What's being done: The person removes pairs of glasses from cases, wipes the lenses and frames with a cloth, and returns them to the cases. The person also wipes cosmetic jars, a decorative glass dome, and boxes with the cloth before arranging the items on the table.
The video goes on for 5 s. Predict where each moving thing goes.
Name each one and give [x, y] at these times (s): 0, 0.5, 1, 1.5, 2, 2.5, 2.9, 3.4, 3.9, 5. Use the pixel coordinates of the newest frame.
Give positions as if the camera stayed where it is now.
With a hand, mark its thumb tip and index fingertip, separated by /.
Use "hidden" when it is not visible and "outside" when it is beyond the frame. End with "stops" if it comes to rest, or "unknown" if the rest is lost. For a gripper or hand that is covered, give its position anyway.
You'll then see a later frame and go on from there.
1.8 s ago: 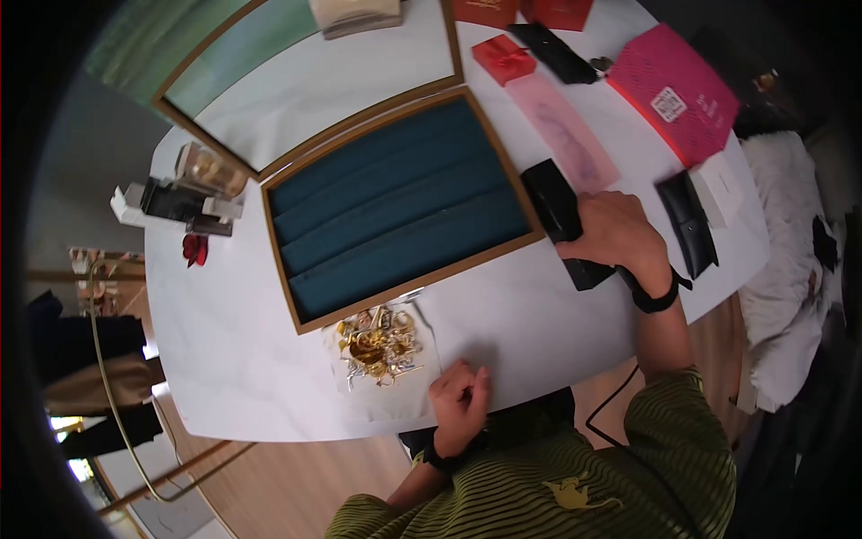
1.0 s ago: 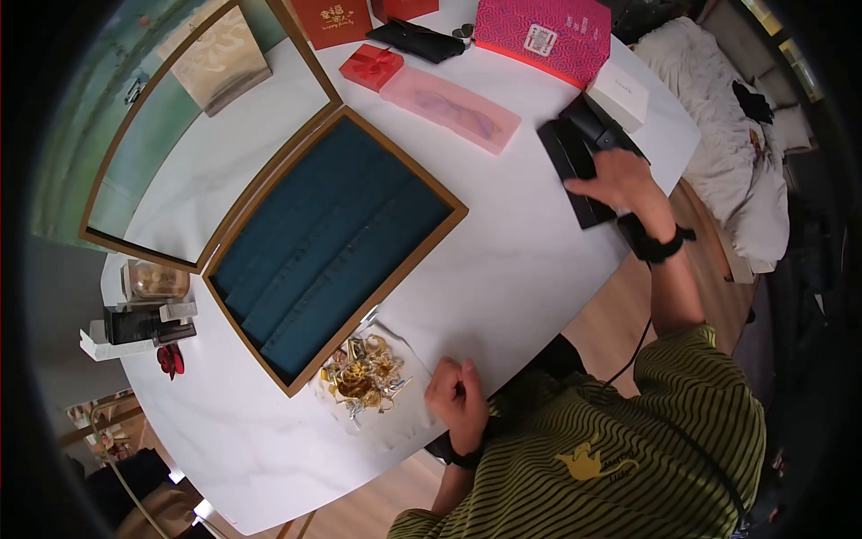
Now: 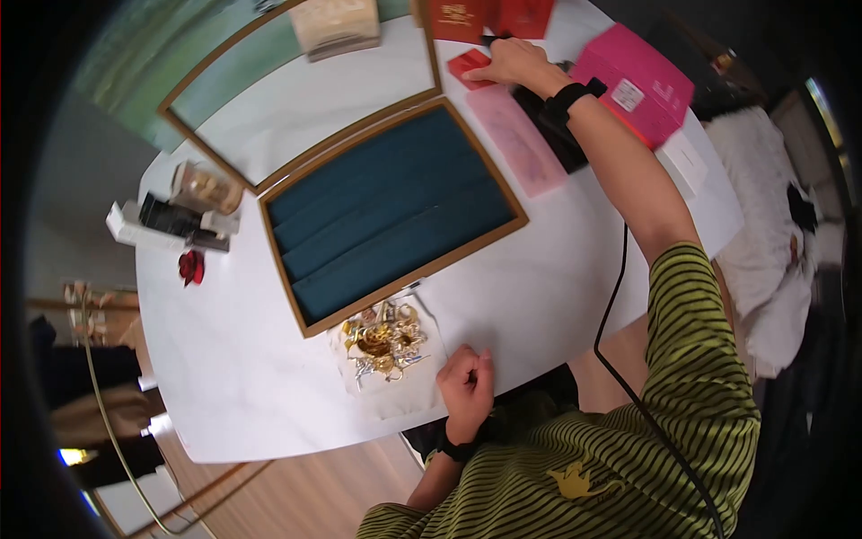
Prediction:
small red box base: [474, 74] [482, 42] [461, 358] [446, 368] [441, 371] [447, 370] [467, 357] [472, 355] [462, 363] [456, 366]
red box lid with bow: [470, 65] [479, 33] [465, 337] [491, 336] [504, 317] [487, 294] stops
folding metal-frame glasses: hidden hidden hidden [459, 360] [453, 365] [456, 360] [481, 351] [492, 344] [479, 359] [461, 361]
white cleaning cloth: hidden hidden hidden hidden [544, 349] [503, 341] [503, 349] [527, 337] [508, 334] [515, 334]
left hand: [484, 351]/[477, 374] [486, 353]/[478, 373] [468, 370]/[434, 328] [412, 380]/[430, 327] [414, 379]/[427, 327] [437, 386]/[428, 331] [500, 379]/[445, 327] [498, 378]/[447, 336] [462, 378]/[445, 355] [439, 358]/[435, 352]
right hand: [469, 76]/[502, 65] [489, 56]/[514, 49] [473, 388]/[470, 341] [488, 382]/[481, 351] [509, 322]/[514, 329] [468, 353]/[467, 336] [479, 353]/[480, 342] [498, 346]/[498, 338] [479, 346]/[480, 341] [489, 356]/[477, 340]

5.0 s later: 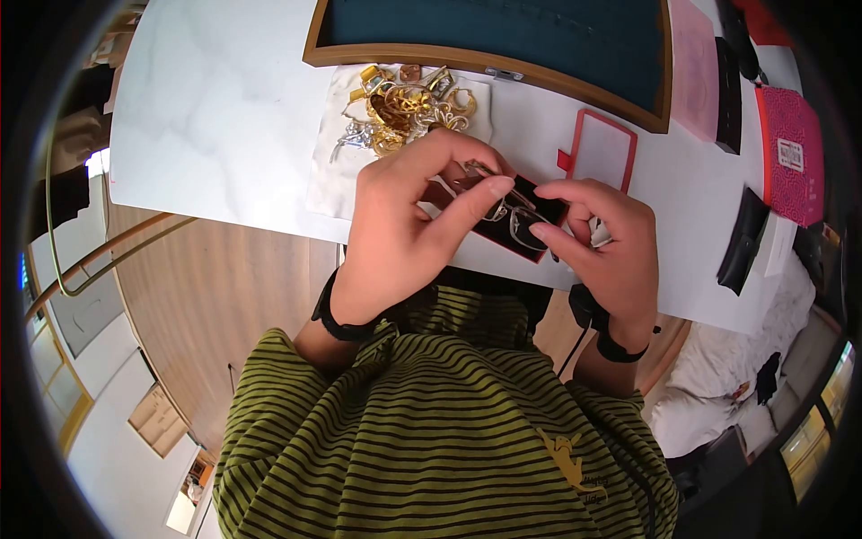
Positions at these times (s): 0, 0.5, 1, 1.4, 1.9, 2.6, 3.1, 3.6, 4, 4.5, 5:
folding metal-frame glasses: [510, 210] [513, 198] [518, 194] [522, 204] [532, 225] [548, 207] [571, 191] [579, 178] [602, 185] [601, 184] [615, 228]
white cleaning cloth: [598, 233] [616, 238] [656, 246] [657, 250] [669, 263] [671, 307] [678, 254] [544, 253] [571, 206] [580, 212] [582, 216]
left hand: [489, 185]/[490, 172] [478, 182]/[479, 166] [469, 185]/[468, 175] [441, 181]/[439, 168] [479, 200]/[451, 203] [456, 156]/[432, 175] [480, 154]/[460, 179] [485, 140]/[463, 172] [490, 144]/[466, 196] [499, 147]/[473, 198] [539, 207]/[511, 224]
right hand: [542, 232]/[547, 201] [567, 217]/[574, 213] [617, 219]/[623, 208] [630, 232]/[642, 219] [649, 241]/[664, 231] [640, 288]/[671, 280] [689, 237]/[704, 226] [562, 293]/[564, 287] [600, 224]/[611, 190] [586, 240]/[572, 197] [550, 220]/[547, 196]

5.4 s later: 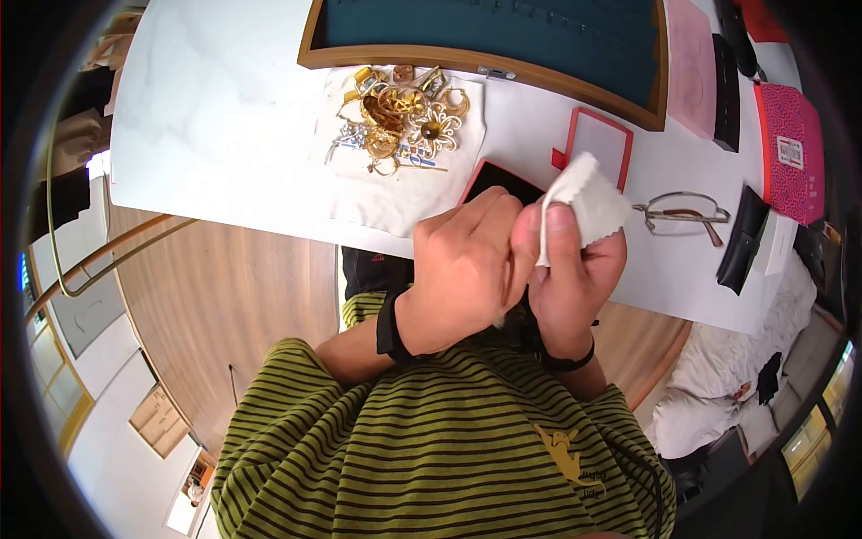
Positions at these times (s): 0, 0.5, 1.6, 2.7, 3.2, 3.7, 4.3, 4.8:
folding metal-frame glasses: [626, 209] [590, 219] [602, 251] [597, 218] [596, 215] [553, 162] [549, 199] [542, 182]
white cleaning cloth: [585, 202] [561, 218] [558, 200] [548, 210] [553, 197] [563, 265] [625, 238] [664, 258]
left hand: [532, 214]/[512, 236] [485, 174]/[473, 207] [501, 167]/[499, 215] [510, 166]/[492, 202] [511, 164]/[488, 204] [448, 139]/[442, 174] [478, 159]/[461, 175] [449, 146]/[438, 169]
right hand: [552, 208]/[547, 199] [535, 212]/[520, 205] [547, 212]/[564, 172] [592, 193]/[532, 202] [609, 186]/[551, 185] [563, 233]/[551, 244] [602, 221]/[611, 210] [669, 232]/[675, 211]

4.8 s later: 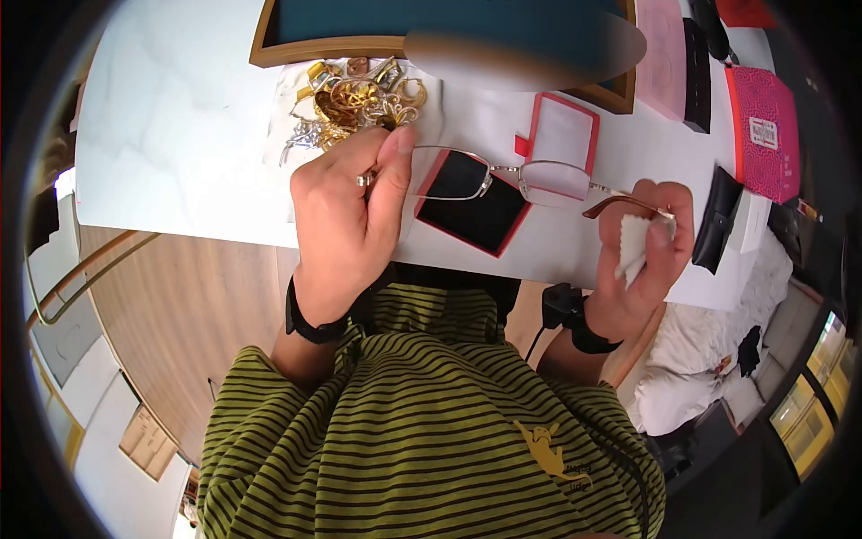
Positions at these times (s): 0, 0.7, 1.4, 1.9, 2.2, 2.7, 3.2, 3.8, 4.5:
folding metal-frame glasses: [505, 171] [501, 147] [505, 151] [502, 151] [518, 178] [533, 181] [522, 186] [529, 180] [531, 200]
white cleaning cloth: [638, 244] [564, 179] [547, 186] [548, 177] [569, 180] [574, 182] [593, 170] [588, 157] [578, 186]
left hand: [404, 138]/[394, 164] [387, 122]/[381, 162] [402, 135]/[382, 174] [400, 137]/[383, 169] [433, 170]/[405, 191] [451, 188]/[422, 205] [458, 177]/[423, 198] [433, 189]/[411, 217] [435, 187]/[405, 216]
right hand: [643, 217]/[648, 194] [584, 228]/[589, 149] [560, 230]/[571, 138] [556, 203]/[569, 135] [577, 190]/[553, 158] [581, 187]/[564, 175] [604, 185]/[578, 184] [581, 170]/[584, 152] [579, 196]/[587, 169]

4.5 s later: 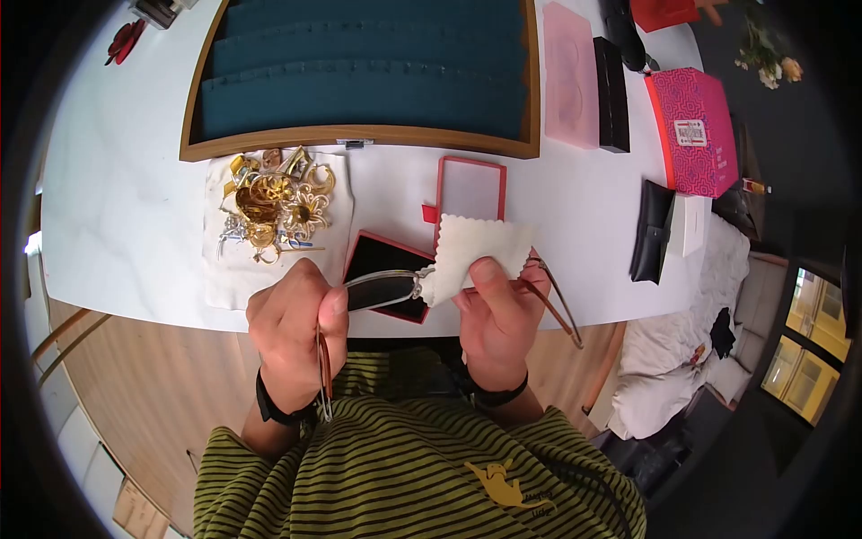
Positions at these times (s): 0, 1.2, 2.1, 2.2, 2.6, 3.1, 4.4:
folding metal-frame glasses: [430, 276] [442, 276] [396, 270] [397, 268] [399, 265] [402, 255] [399, 323]
white cleaning cloth: [474, 253] [502, 239] [513, 305] [540, 286] [509, 271] [492, 266] [452, 323]
left hand: [340, 281]/[321, 306] [376, 289]/[357, 313] [291, 257]/[296, 288] [290, 254]/[297, 287] [309, 249]/[307, 289] [398, 296]/[336, 213] [382, 333]/[401, 282]
right hand: [476, 263]/[482, 234] [513, 235]/[498, 240] [489, 310]/[481, 291] [527, 279]/[523, 248] [510, 254]/[485, 240] [464, 246]/[464, 221] [407, 337]/[410, 279]

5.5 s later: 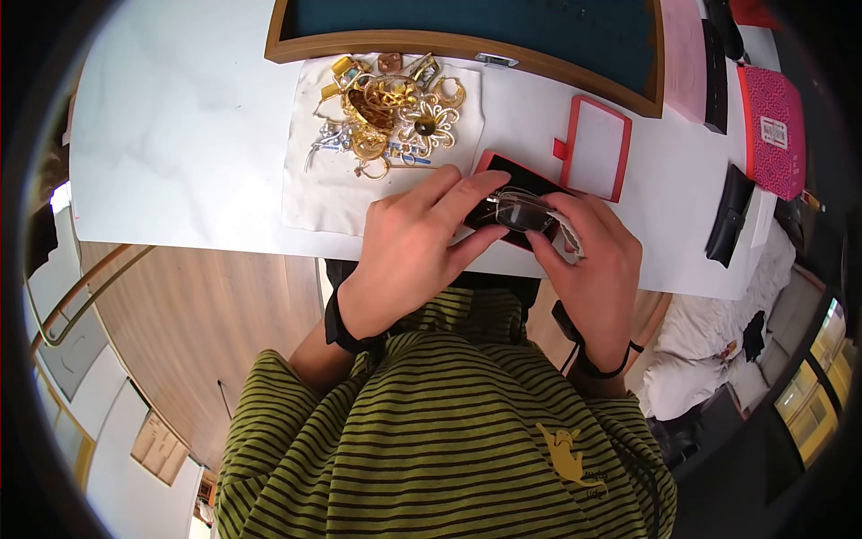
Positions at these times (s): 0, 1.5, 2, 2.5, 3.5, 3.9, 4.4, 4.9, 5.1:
small red box base: [517, 203] [517, 203] [517, 203] [517, 203] [687, 234] [746, 129] [733, 114] stops
red box lid with bow: [595, 148] [620, 203] [540, 372] [508, 209] [704, 229] [758, 127] [744, 108] stops
white cleaning cloth: [571, 241] [687, 265] [578, 321] [555, 215] hidden hidden [758, 125] [755, 110] [750, 112]
left hand: [491, 230]/[503, 180] [498, 256]/[479, 153] [500, 339]/[534, 330] [466, 242]/[491, 143] [414, 231]/[406, 220] [395, 211]/[391, 210] [401, 212]/[396, 215] [403, 204]/[392, 215] [402, 205]/[394, 214]
right hand: [539, 234]/[555, 201] [649, 232]/[671, 222] [553, 421]/[521, 303] [506, 251]/[549, 174] [677, 248]/[724, 239] [745, 135]/[774, 149] [736, 111]/[762, 126] [733, 109]/[749, 101] [732, 107]/[750, 102]

